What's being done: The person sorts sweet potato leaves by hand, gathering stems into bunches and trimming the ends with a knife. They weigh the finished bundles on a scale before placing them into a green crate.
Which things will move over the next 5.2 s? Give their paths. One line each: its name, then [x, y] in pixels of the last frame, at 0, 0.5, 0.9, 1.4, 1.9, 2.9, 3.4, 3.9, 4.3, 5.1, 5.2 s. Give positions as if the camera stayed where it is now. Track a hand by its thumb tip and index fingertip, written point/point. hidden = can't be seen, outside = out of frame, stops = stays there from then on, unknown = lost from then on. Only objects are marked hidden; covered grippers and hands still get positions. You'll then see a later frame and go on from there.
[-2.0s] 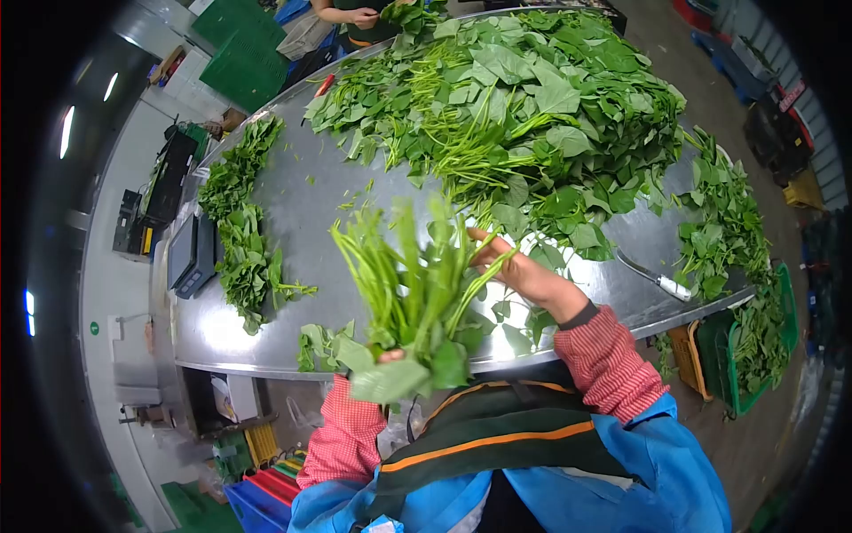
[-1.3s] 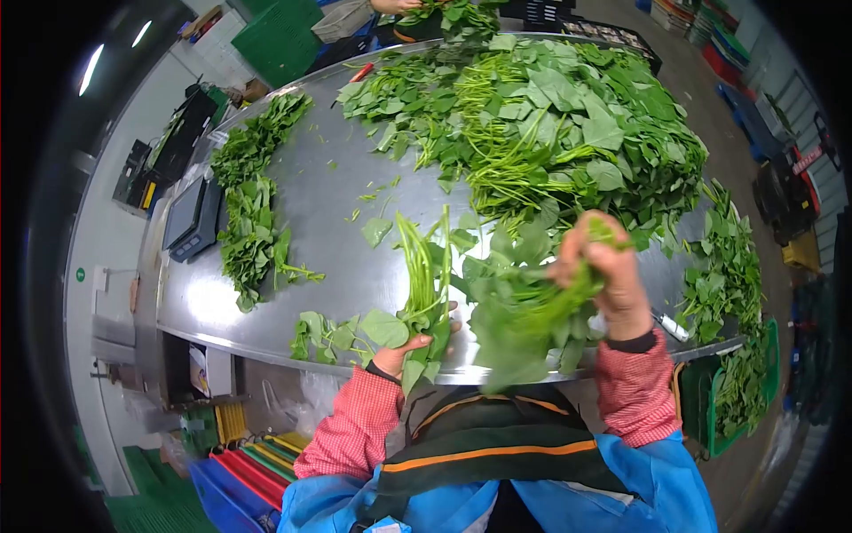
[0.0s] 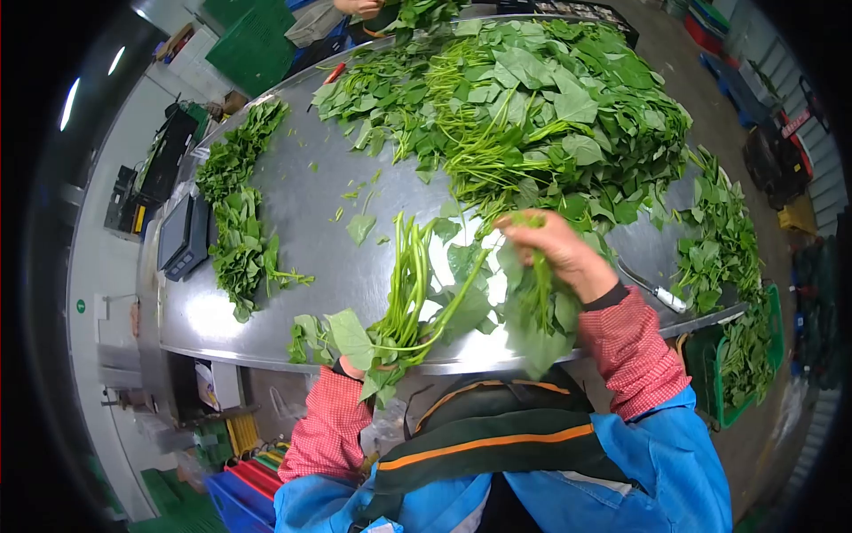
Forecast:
bunch of sweet potato leaves: [459, 300] [461, 296] [447, 300] [471, 306] [429, 265] [396, 297] [374, 312] [400, 317] [366, 316] [389, 318] [391, 318]
left hand: [396, 337]/[407, 314] [398, 356]/[412, 332] [379, 364]/[392, 335] [434, 360]/[442, 307] [339, 292]/[330, 267] [309, 274]/[303, 271] [371, 319]/[403, 322] [415, 361]/[431, 346] [393, 357]/[405, 336] [409, 357]/[421, 341] [412, 357]/[423, 339]
right hand: [509, 231]/[498, 225] [480, 264]/[485, 253] [491, 270]/[492, 229] [449, 257]/[453, 251] [453, 235]/[460, 222] [424, 293]/[435, 276] [387, 381]/[373, 342] [436, 291]/[461, 271] [469, 236]/[476, 229] [441, 323]/[466, 318] [423, 339]/[449, 341]

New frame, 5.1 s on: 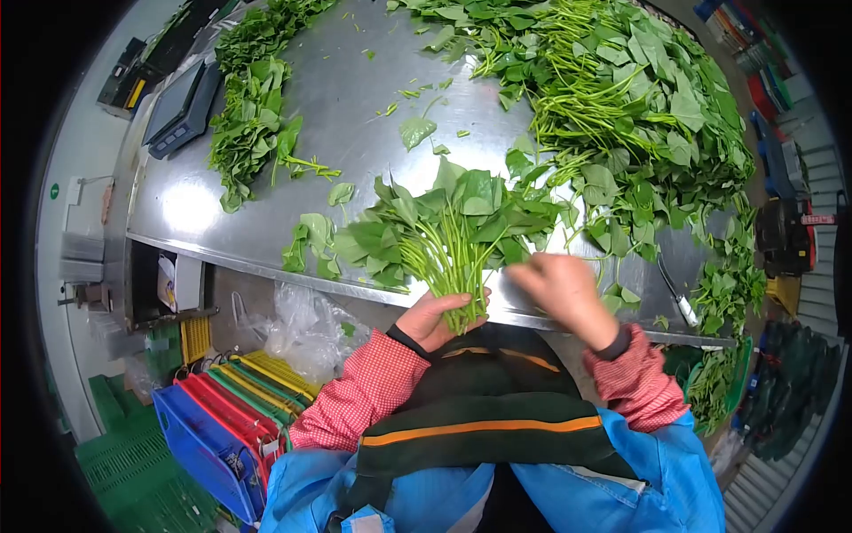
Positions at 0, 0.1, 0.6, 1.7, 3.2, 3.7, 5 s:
bunch of sweet potato leaves: [450, 243] [455, 243] [461, 245] [459, 252] [448, 205] [408, 199] [227, 220]
left hand: [468, 295]/[478, 278] [475, 296]/[484, 277] [475, 296]/[486, 280] [478, 292]/[490, 287] [388, 218]/[401, 177] [339, 191]/[348, 159] [225, 226]/[225, 215]
right hand: [519, 265]/[541, 266] [489, 277]/[510, 286] [504, 269]/[520, 274] [473, 356]/[471, 347] [581, 255]/[589, 242] [433, 257]/[441, 121] [261, 162]/[256, 139]

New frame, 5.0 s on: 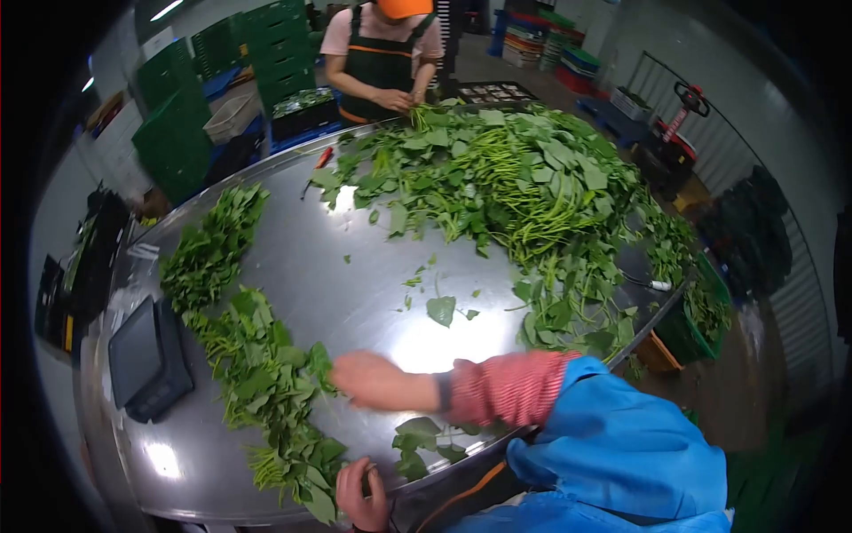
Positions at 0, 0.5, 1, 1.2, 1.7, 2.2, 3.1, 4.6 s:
bunch of sweet potato leaves: hidden hidden [572, 221] [572, 221] [599, 226] [601, 223] [656, 253] [582, 308]
left hand: [372, 471]/[367, 461] [501, 382]/[502, 370] [565, 338]/[566, 327] [565, 342]/[564, 332] [565, 337]/[565, 327] [566, 282]/[559, 270] [592, 286]/[583, 273] [589, 300]/[582, 288]
right hand: [357, 398]/[341, 378] [553, 225]/[541, 204] [550, 234]/[539, 218] [546, 230]/[542, 223] [593, 232]/[592, 220] [594, 231]/[592, 214] [678, 219]/[677, 213] [652, 275]/[652, 271]

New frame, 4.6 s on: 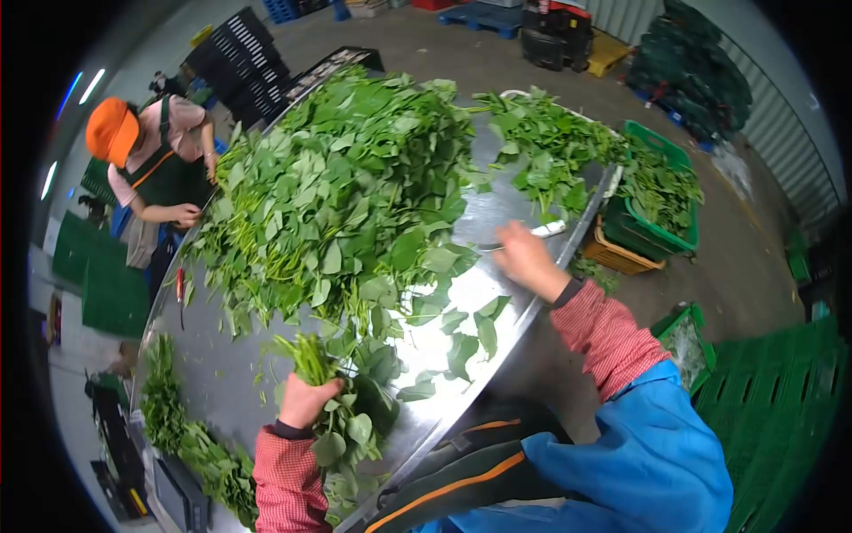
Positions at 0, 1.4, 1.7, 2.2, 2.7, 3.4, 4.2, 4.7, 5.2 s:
bunch of sweet potato leaves: [339, 400] [357, 416] [361, 416] [287, 403] [322, 398] [319, 383] [296, 427] [283, 445] [274, 463]
white-handled knife: [530, 235] [354, 361] [352, 353] [393, 314] [454, 301] stops
left hand: [344, 386]/[339, 367] [346, 382]/[352, 370] [360, 389]/[360, 376] [322, 379]/[310, 362] [273, 363]/[282, 350] [360, 420]/[339, 397] [309, 452]/[289, 431] [304, 465]/[284, 449] [309, 486]/[301, 470]
right hand: [497, 250]/[499, 240] [364, 376]/[351, 358] [379, 352]/[376, 345] [408, 331]/[404, 327] [342, 393]/[329, 341] [337, 405]/[327, 391] [363, 397]/[369, 381] [303, 394]/[311, 384] [331, 366]/[331, 340]

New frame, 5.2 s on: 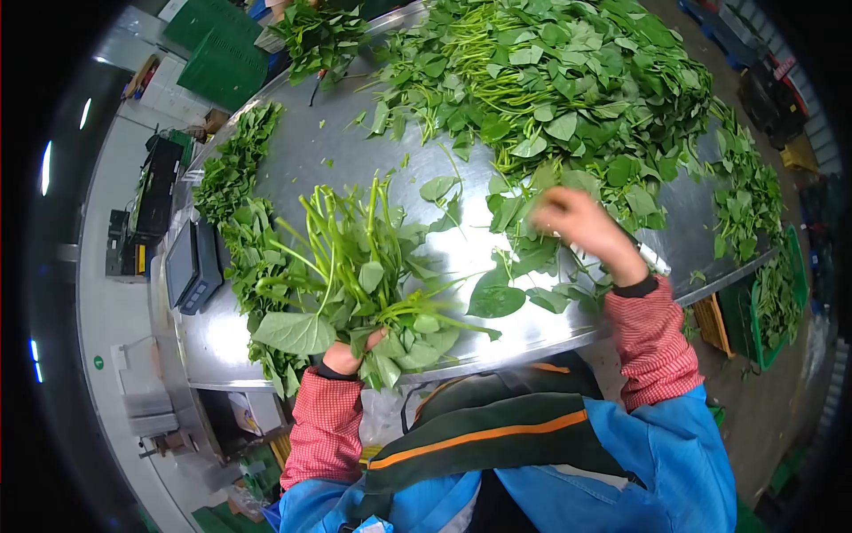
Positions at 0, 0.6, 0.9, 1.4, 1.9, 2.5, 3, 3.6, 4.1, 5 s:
bunch of sweet potato leaves: [362, 286] [415, 293] [436, 287] [428, 285] [409, 281] [425, 295] [406, 292] [403, 294] [412, 300] [432, 275]
left hand: [385, 333]/[385, 310] [384, 319]/[383, 280] [400, 310]/[400, 270] [394, 308]/[389, 268] [385, 306]/[369, 266] [394, 317]/[382, 278] [406, 320]/[391, 286] [424, 340]/[425, 314] [418, 349]/[416, 318] [408, 300]/[396, 273]
right hand: [534, 223]/[538, 198] [599, 160]/[581, 148] [523, 240]/[499, 180] [565, 176]/[563, 199] [568, 190]/[564, 201] [493, 223]/[497, 220] [544, 210]/[537, 181] [489, 237]/[493, 214] [503, 246]/[490, 244] [546, 226]/[564, 257]

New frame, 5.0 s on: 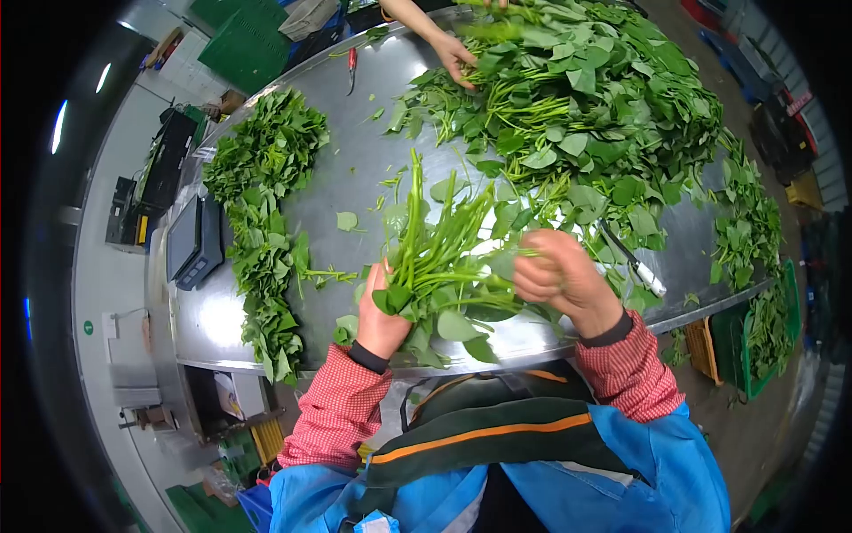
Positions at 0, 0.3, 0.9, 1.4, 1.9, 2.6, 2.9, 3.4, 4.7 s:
bunch of sweet potato leaves: [437, 270] [406, 265] [396, 274] [392, 261] [390, 278] [461, 273] [451, 279] [437, 285] [502, 261]
left hand: [411, 293]/[402, 265] [389, 287]/[376, 256] [387, 295]/[375, 262] [407, 294]/[400, 271] [404, 310]/[397, 286] [478, 324]/[474, 298] [466, 322]/[462, 292] [444, 335]/[447, 309] [487, 323]/[472, 269]
right hand: [552, 231]/[566, 262] [534, 231]/[525, 236] [604, 209]/[604, 227] [490, 299]/[496, 249] [584, 214]/[573, 226] [482, 249]/[483, 184] [492, 240]/[502, 199] [507, 240]/[514, 220] [495, 206]/[499, 177]

